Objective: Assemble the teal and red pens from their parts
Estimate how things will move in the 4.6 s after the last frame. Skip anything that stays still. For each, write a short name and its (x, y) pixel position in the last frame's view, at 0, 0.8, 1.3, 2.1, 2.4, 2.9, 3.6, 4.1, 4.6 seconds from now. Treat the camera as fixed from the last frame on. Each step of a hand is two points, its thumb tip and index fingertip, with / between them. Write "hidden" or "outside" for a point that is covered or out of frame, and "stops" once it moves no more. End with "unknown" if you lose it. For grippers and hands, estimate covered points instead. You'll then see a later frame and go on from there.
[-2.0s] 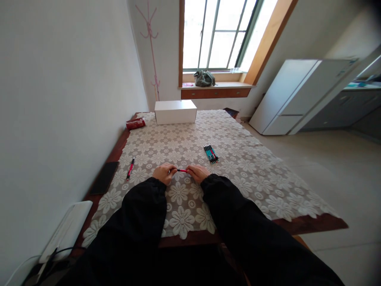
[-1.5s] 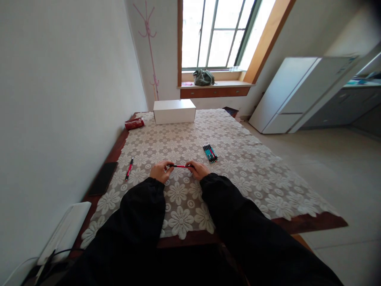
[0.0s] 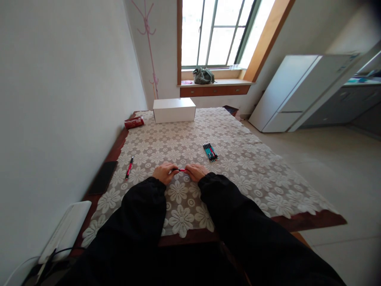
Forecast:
red and black pen: (182, 170) (183, 170) (184, 171) (184, 171) (183, 172) (185, 169) (188, 165) (190, 167) (191, 166)
black pen grip section: (177, 170) (178, 170) (179, 171) (177, 171) (176, 172) (177, 169) (174, 166) (174, 168) (170, 166)
left hand: (178, 172)/(178, 171) (178, 171)/(177, 172) (178, 170)/(176, 177) (181, 176)/(180, 171) (180, 174)/(178, 174) (177, 171)/(179, 171) (174, 169)/(177, 168) (174, 171)/(177, 169) (170, 169)/(173, 167)
right hand: (184, 173)/(186, 173) (184, 172)/(183, 171) (183, 173)/(183, 170) (183, 174)/(182, 172) (183, 173)/(181, 173) (185, 172)/(183, 170) (188, 169)/(185, 166) stops

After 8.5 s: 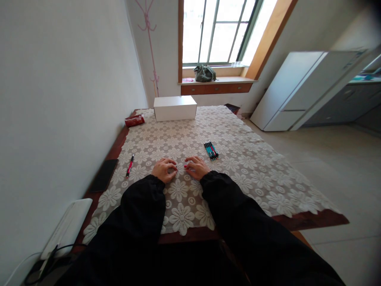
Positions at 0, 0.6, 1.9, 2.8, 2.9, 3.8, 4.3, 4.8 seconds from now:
right hand: (187, 171)/(186, 171) (184, 171)/(182, 170) (185, 170)/(184, 169) (186, 167)/(187, 168) (186, 168)/(186, 169) (186, 169)/(185, 163) (190, 166)/(189, 166) (186, 168)/(185, 168)

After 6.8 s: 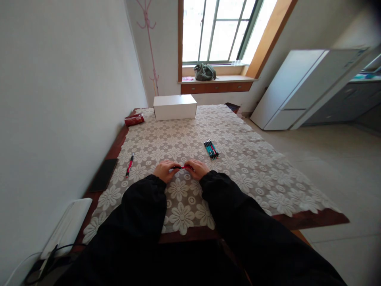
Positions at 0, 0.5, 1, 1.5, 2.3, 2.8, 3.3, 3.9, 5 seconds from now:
red and black pen: (185, 168) (184, 168) (183, 166) (183, 166) (184, 165) (184, 164) (184, 164) (183, 163) (180, 159)
black pen grip section: (177, 168) (177, 167) (177, 166) (177, 166) (179, 165) (178, 164) (179, 164) (176, 164) (172, 159)
left hand: (179, 170)/(180, 168) (178, 170)/(180, 167) (179, 170)/(180, 166) (179, 169)/(178, 165) (176, 167)/(176, 163) (176, 167)/(176, 163) (175, 164)/(175, 167) (172, 161)/(171, 166) (167, 158)/(167, 163)
right hand: (186, 169)/(184, 168) (186, 170)/(184, 167) (185, 168)/(184, 168) (185, 167)/(184, 168) (186, 166)/(185, 166) (186, 166)/(185, 166) (186, 166)/(185, 166) (189, 163)/(188, 162) (191, 160)/(189, 160)

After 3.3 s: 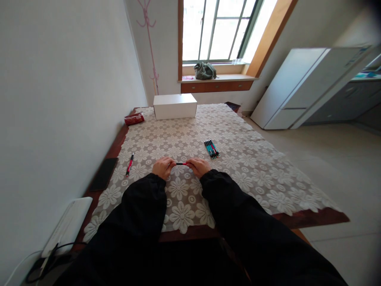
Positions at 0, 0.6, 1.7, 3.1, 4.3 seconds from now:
red and black pen: (185, 164) (183, 162) (180, 159) (207, 151) (207, 149)
red and black pen: (130, 164) (130, 164) (130, 164) hidden (161, 163)
black pen grip section: (179, 164) (176, 163) (172, 159) (204, 146) (204, 145)
left hand: (175, 164)/(175, 166) (172, 161)/(172, 165) (167, 157)/(168, 163) (139, 161)/(141, 153) (164, 161)/(161, 153)
right hand: (186, 165)/(185, 165) (189, 162)/(188, 161) (191, 160)/(190, 159) (210, 157)/(212, 158) (210, 156)/(213, 156)

